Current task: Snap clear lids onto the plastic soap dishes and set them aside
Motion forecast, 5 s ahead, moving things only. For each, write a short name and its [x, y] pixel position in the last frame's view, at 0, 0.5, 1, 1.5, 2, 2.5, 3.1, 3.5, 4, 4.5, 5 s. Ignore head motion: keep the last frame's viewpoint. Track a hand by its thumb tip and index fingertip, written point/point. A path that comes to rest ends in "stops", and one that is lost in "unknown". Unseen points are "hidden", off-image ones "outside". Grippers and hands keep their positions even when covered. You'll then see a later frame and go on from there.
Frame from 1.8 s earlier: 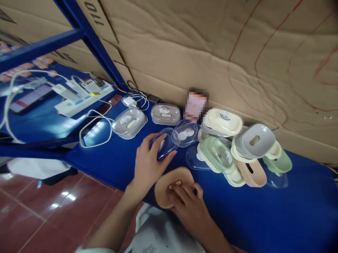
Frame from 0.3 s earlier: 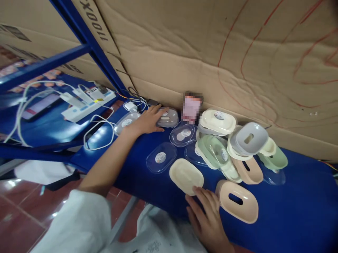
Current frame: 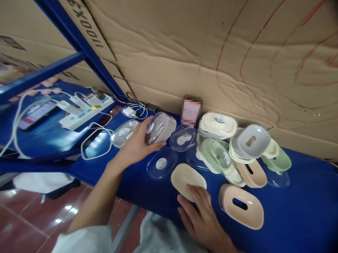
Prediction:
grey slotted soap dish tray: [161, 129] [173, 185] [152, 162] [156, 137] [160, 121] stops
clear lid with sticker: [157, 126] [168, 179] [138, 156] [144, 142] [160, 123] stops
cream soap dish base: hidden [165, 207] [147, 177] [168, 148] [170, 140] stops
grey slotted soap dish tray: [125, 134] [125, 134] [125, 134] [125, 134] [126, 132] [133, 148] [151, 162] [105, 155] [138, 180] [123, 138] [131, 135]
clear lid with sticker: [124, 131] [124, 131] [124, 131] [124, 131] [124, 130] [127, 147] [146, 156] [94, 157] [140, 174] [170, 172] [188, 170]
cream soap dish base: hidden hidden hidden hidden hidden hidden [163, 177] [136, 160] [137, 157] stops
left hand: [166, 145]/[156, 118] [161, 200]/[172, 169] [131, 164]/[144, 151] [152, 149]/[130, 131] [145, 132]/[138, 117] [136, 159]/[123, 140] [125, 170]/[144, 159] [97, 166]/[88, 157] [131, 198]/[123, 174] [125, 152]/[117, 141] [134, 149]/[130, 142]
right hand: [185, 206]/[177, 198] [183, 194]/[172, 191] [156, 170]/[146, 169] [174, 155]/[167, 154] [179, 166]/[172, 156] [166, 180]/[155, 170] [162, 181]/[153, 183] [138, 169]/[135, 168] [134, 202]/[129, 175] [172, 188]/[169, 170] [193, 197]/[182, 182]

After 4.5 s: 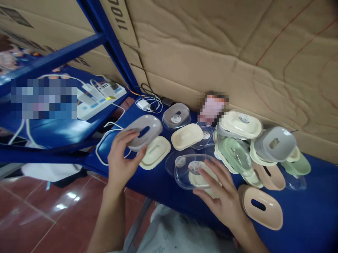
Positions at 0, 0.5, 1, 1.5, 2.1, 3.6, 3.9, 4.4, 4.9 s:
pink slotted soap dish tray: [262, 207] [262, 207] [262, 207] [262, 207] [259, 206] [214, 198] stops
cream soap dish base: [203, 180] [203, 180] [203, 180] [213, 185] [221, 205] hidden hidden hidden hidden
grey slotted soap dish tray: [143, 132] [148, 129] [147, 125] stops
clear lid with sticker: [194, 170] [208, 168] [207, 168] [206, 163] stops
left hand: [147, 147]/[140, 135] [153, 143]/[148, 137] [152, 137]/[146, 131] [186, 180]/[188, 172] [205, 214]/[216, 214] [161, 179]/[164, 173] [160, 172]/[160, 163] [159, 169]/[160, 158] [160, 169]/[163, 164]
right hand: [197, 186]/[198, 169] [214, 195]/[206, 180] [213, 190]/[208, 176] [210, 180]/[207, 170] [256, 225]/[257, 209] [223, 220]/[222, 212] [221, 219]/[221, 210] [218, 219]/[218, 209] [218, 218]/[217, 209]

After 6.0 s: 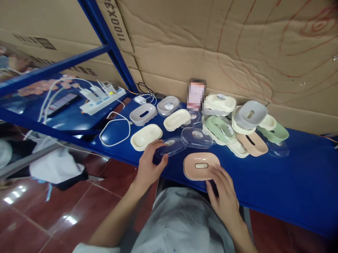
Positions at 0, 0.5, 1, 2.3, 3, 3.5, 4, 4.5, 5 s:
pink slotted soap dish tray: [201, 166] [200, 165] [198, 165] [291, 174] [297, 175] stops
clear lid with sticker: [171, 146] [163, 147] [198, 163] [297, 172] [302, 173] stops
cream soap dish base: [146, 137] [146, 137] [146, 137] [156, 149] [222, 168] [212, 174] [210, 172] hidden hidden
pink slotted soap dish tray: [253, 143] [253, 143] [253, 143] [253, 143] [253, 143] [257, 141] [240, 167] [211, 172] [211, 173]
grey slotted soap dish tray: [251, 115] [251, 115] [251, 115] [251, 115] [251, 115] [251, 115] [251, 115] [260, 165] [260, 153]
left hand: [166, 153]/[166, 145] [154, 158]/[154, 149] [188, 176]/[194, 164] [154, 164]/[156, 158] [195, 172]/[202, 162] [200, 181]/[203, 178] [200, 182]/[204, 172] [200, 182]/[205, 171] [202, 183]/[205, 174]
right hand: [208, 184]/[208, 170] [208, 182]/[216, 166] [209, 184]/[208, 169] [262, 184]/[281, 170] [231, 179]/[230, 165] [245, 150]/[250, 141] [249, 185]/[243, 176] [237, 185]/[246, 171] [257, 165]/[260, 154]

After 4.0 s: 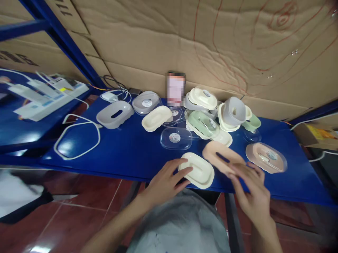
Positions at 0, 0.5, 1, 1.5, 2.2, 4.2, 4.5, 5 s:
clear lid with sticker: [176, 138] [176, 138] [176, 138] [176, 138] [195, 159] [272, 157] stops
pink slotted soap dish tray: [223, 159] [198, 169] [198, 169] [196, 170] [193, 163] [269, 159] stops
grey slotted soap dish tray: [234, 112] [240, 156] [239, 143] [241, 146] stops
clear lid with sticker: hidden hidden hidden hidden [188, 131] [188, 132] [182, 136] [168, 135]
cream soap dish base: [222, 137] [222, 137] [222, 137] [222, 137] [222, 137] [222, 137] [221, 137] [205, 153]
left hand: [188, 180]/[191, 170] [188, 180]/[192, 169] [189, 181]/[192, 172] [182, 174]/[190, 165] [183, 174]/[192, 164] [186, 157]/[189, 138] [180, 158]/[182, 144] [172, 156]/[173, 145]
right hand: [232, 175]/[227, 168] [223, 176]/[229, 163] [238, 155]/[240, 144] [201, 187]/[196, 177] [201, 178]/[203, 161] [278, 169]/[278, 154] [206, 153]/[215, 140] [209, 168]/[204, 160]

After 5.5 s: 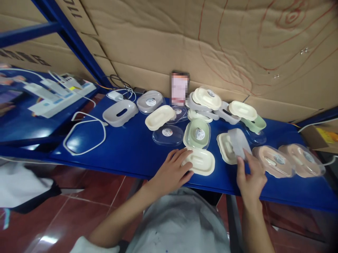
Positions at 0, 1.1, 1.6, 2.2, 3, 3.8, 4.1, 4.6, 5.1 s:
grey slotted soap dish tray: [239, 145] [191, 170] [193, 170] [186, 167] [185, 166] [188, 169] [204, 169] [290, 129] [274, 131]
clear lid with sticker: [168, 134] [168, 134] [168, 147] [168, 146] [186, 162] [188, 164] [206, 166] [291, 126] [276, 128]
left hand: [192, 172]/[191, 169] [177, 178]/[185, 166] [167, 157]/[168, 148] [163, 158]/[165, 150] [181, 180]/[183, 171] [181, 180]/[183, 171] [178, 178]/[181, 161] [179, 170]/[183, 161] [180, 169]/[182, 164]
right hand: [238, 159]/[241, 150] [199, 188]/[193, 180] [201, 186]/[196, 179] [201, 168]/[198, 152] [194, 182]/[189, 168] [195, 182]/[193, 167] [213, 181]/[217, 170] [285, 129]/[301, 126] unknown

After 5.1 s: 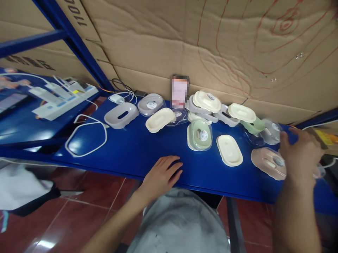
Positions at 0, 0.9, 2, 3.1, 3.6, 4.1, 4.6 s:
green slotted soap dish tray: [200, 134] [197, 133] [222, 162] [191, 153] [190, 153] [188, 153] [189, 158]
clear lid with sticker: [202, 135] [202, 135] [202, 135] [202, 135] [202, 135] [202, 135] [223, 135]
cream soap dish base: [190, 139] [190, 139] [192, 150] hidden hidden hidden hidden
left hand: [179, 170]/[182, 165] [179, 170]/[182, 165] [184, 162]/[195, 159] [180, 162]/[180, 151] [180, 162]/[182, 148] [180, 162]/[181, 148] [181, 167]/[181, 156]

